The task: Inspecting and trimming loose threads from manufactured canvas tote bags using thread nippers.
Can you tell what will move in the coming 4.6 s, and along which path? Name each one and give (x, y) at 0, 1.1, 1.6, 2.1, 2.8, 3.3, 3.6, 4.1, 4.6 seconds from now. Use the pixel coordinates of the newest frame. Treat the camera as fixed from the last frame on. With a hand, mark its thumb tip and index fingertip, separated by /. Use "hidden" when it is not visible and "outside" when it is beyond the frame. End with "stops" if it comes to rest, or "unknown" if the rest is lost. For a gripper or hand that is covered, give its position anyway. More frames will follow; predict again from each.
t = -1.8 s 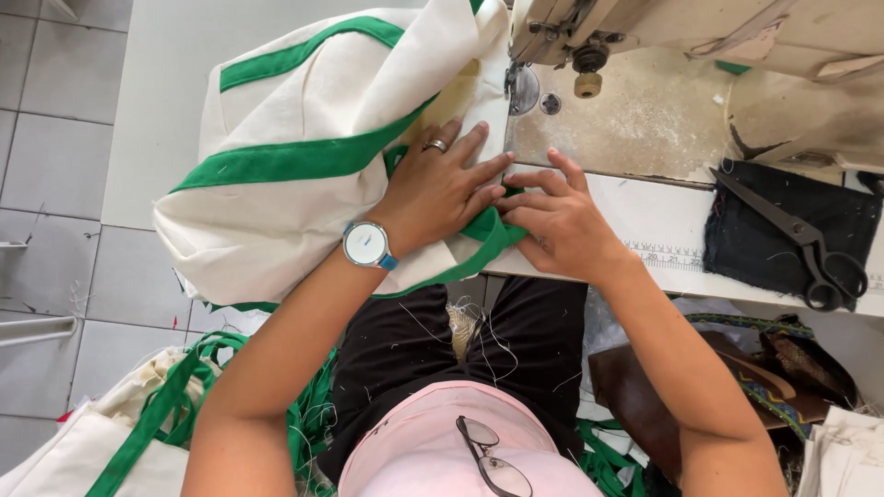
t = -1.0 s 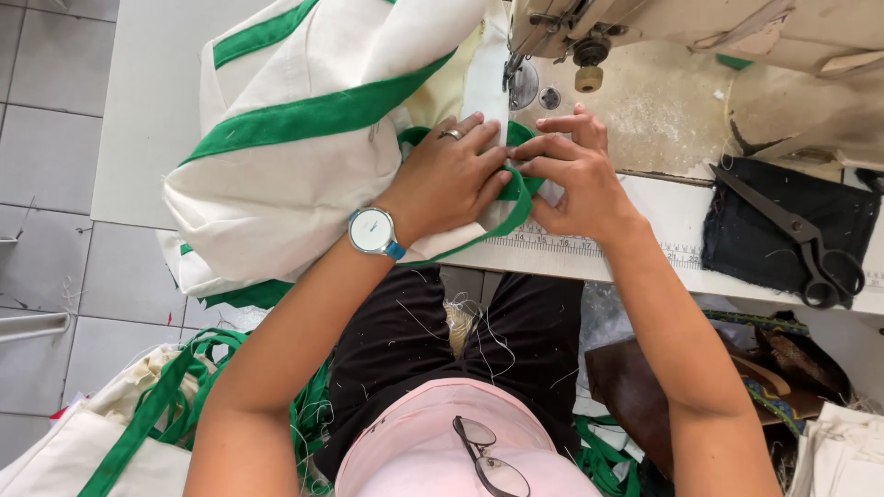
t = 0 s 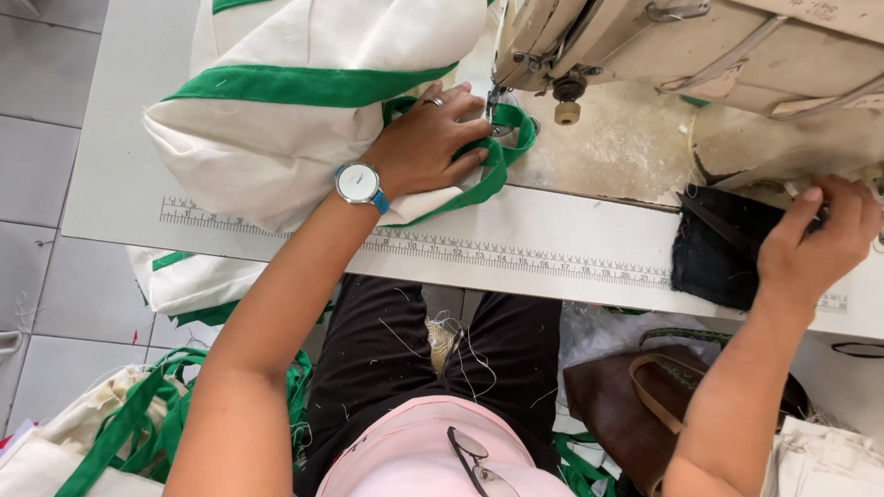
white canvas tote bag with green straps: (311, 104) (316, 106) (247, 113) (187, 151) (189, 157) (183, 162) (175, 169) (143, 200) outside
large black scissors: (732, 235) (732, 235) (732, 235) (732, 235) (671, 269) (482, 232) (458, 229) (489, 247) (485, 299)
left hand: (487, 153)/(486, 136) (485, 180)/(485, 141) (424, 202)/(440, 157) (397, 161)/(396, 142) (421, 196)/(413, 153) (378, 163)/(379, 161) (376, 164)/(375, 161) (350, 185)/(335, 193) outside

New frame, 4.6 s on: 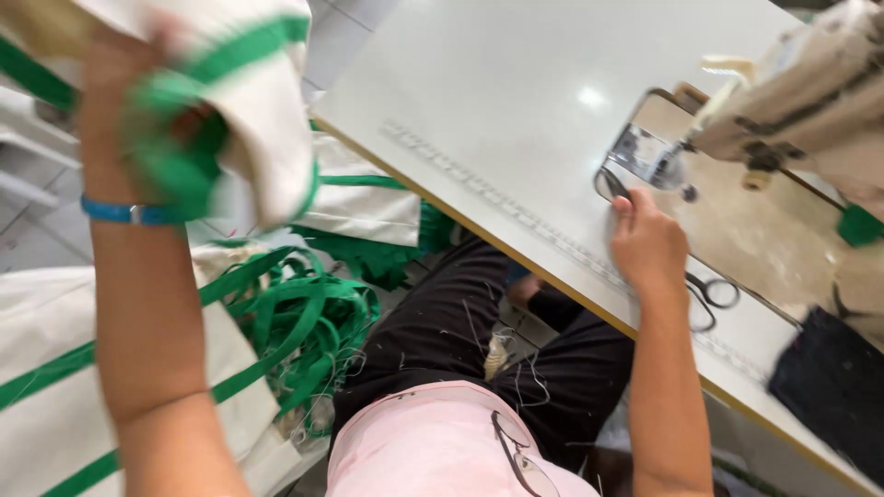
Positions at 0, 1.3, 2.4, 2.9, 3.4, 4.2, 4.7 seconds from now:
white canvas tote bag with green straps: (228, 97) (430, 92) (486, 152) (488, 162) (488, 158) (466, 166) (465, 164)
large black scissors: (677, 269) (845, 307) (615, 290) (542, 289) (522, 272) (498, 263) (540, 281)
left hand: (230, 50)/(188, 77) outside (424, 232)/(395, 204) (391, 226)/(393, 226) (408, 223)/(405, 223) (374, 232)/(374, 234) (373, 270)/(369, 288)
right hand: (624, 199)/(620, 207) (845, 312)/(850, 300) (553, 244)/(551, 227) (463, 259)/(477, 248) (461, 245)/(484, 242) (425, 249)/(442, 240) (475, 248)/(485, 247)

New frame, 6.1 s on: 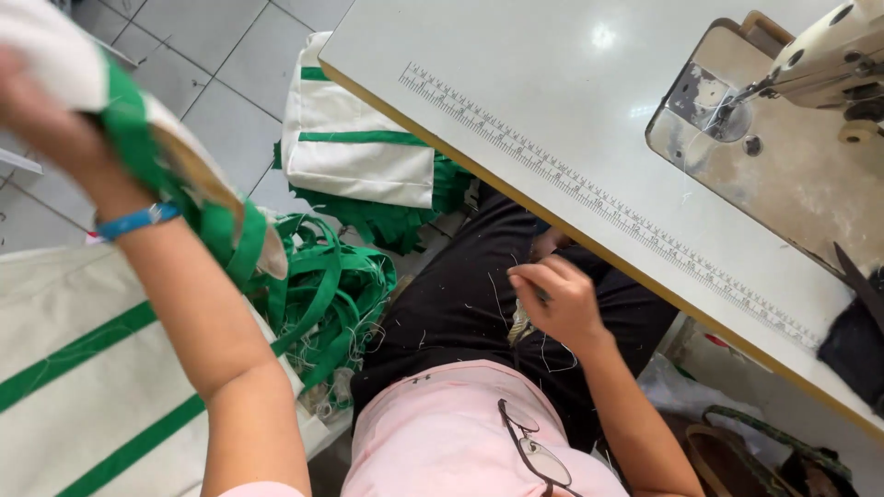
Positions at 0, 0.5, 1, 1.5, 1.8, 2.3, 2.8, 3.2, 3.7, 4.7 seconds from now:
white canvas tote bag with green straps: (117, 131) (319, 130) (329, 143) (366, 160) (355, 157) (334, 126) (357, 159) stops
white canvas tote bag with green straps: (356, 145) (395, 171) (421, 189) (440, 201) (439, 210) (519, 303) (522, 323) (519, 337) (554, 340) (625, 278)
left hand: (16, 24)/(26, 4) (432, 189)/(418, 179) (422, 180)/(418, 179) (430, 237)/(433, 225) (407, 217)/(375, 173) (387, 147)/(382, 140) (511, 213)/(492, 204) (502, 244)/(471, 234) (421, 301)/(400, 296) (647, 239)/(668, 216)
right hand: (517, 273)/(510, 274) (536, 275)/(533, 276) (543, 284)/(539, 282) (434, 206)/(433, 208) (445, 205)/(439, 202) (595, 362)/(577, 331) (604, 382)/(598, 349) (603, 425)/(593, 406) (703, 474)/(709, 463) (721, 297)/(739, 276)

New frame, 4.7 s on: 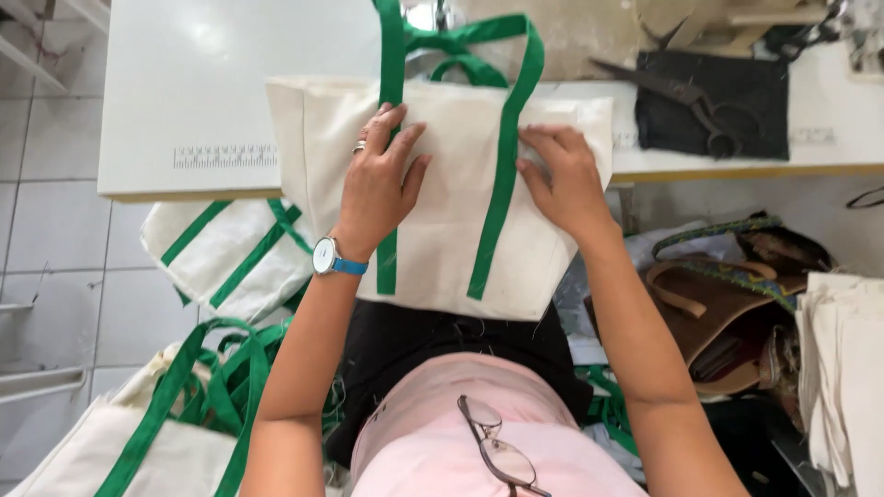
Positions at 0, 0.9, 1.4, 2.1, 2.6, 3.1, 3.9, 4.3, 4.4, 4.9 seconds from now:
white canvas tote bag with green straps: (442, 193) (443, 186) (458, 209) (449, 317) (462, 435) (456, 453) (431, 461) (433, 447) (434, 447) (434, 435)
left hand: (421, 153)/(417, 126) (404, 113)/(383, 83) (414, 343)/(427, 351) (458, 461)/(474, 452) (338, 415)/(354, 405) (308, 449)/(327, 427) outside outside outside outside
right hand: (518, 156)/(518, 131) (451, 247)/(472, 250) (557, 173)/(554, 160) (425, 234)/(448, 243) (422, 425)/(423, 402) (427, 434)/(419, 430) (459, 496)/outside outside outside (463, 493)/(468, 486)

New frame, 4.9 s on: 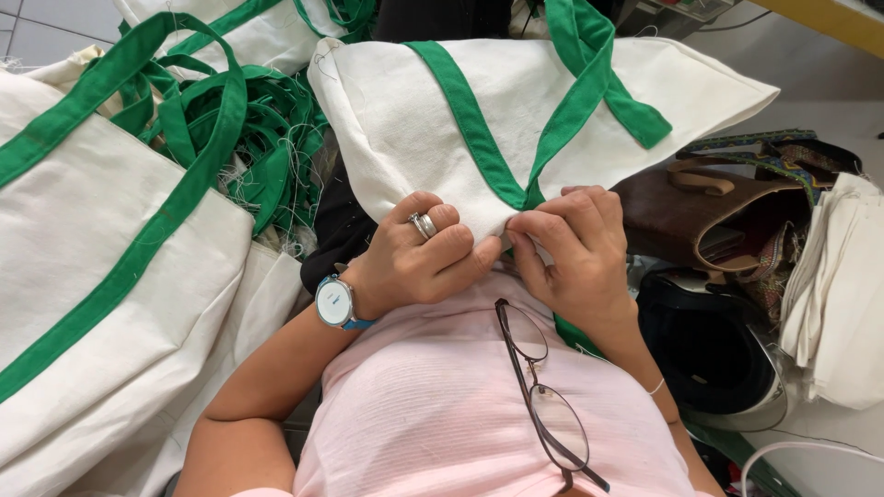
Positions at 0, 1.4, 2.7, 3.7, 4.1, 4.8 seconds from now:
white canvas tote bag with green straps: (511, 124) outside outside outside outside outside
left hand: (486, 240)/(496, 242) outside outside outside outside outside
right hand: (513, 224)/(517, 223) outside outside outside outside outside

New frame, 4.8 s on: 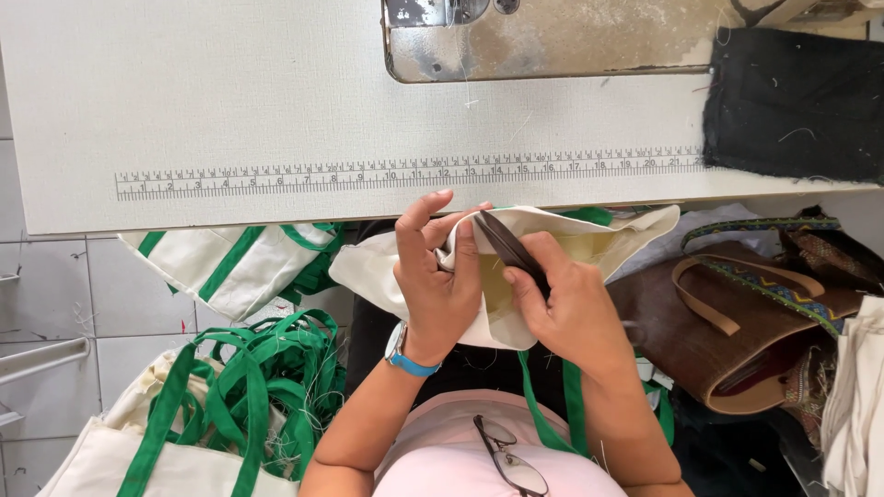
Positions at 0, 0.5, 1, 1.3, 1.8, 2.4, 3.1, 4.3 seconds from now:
large black scissors: (525, 262) (510, 270) (508, 274) (506, 277) (517, 282) (521, 280) (515, 290) (549, 294)
white canvas tote bag with green straps: (497, 273) (489, 279) (476, 285) (475, 284) (480, 284) (486, 284) (479, 279) (490, 280)
left hand: (464, 223)/(444, 196) (441, 227)/(422, 200) (438, 237)/(419, 209) (443, 242)/(427, 215) (438, 238)/(424, 209) (449, 245)/(434, 219) (435, 250)/(426, 213) (476, 292)/(477, 305)
right hand: (505, 273)/(508, 261) (492, 271)/(499, 264) (491, 285)/(497, 275) (491, 283)/(497, 275) (499, 289)/(499, 283) (505, 284)/(509, 276) (504, 298)/(509, 284) (512, 271)/(518, 277)

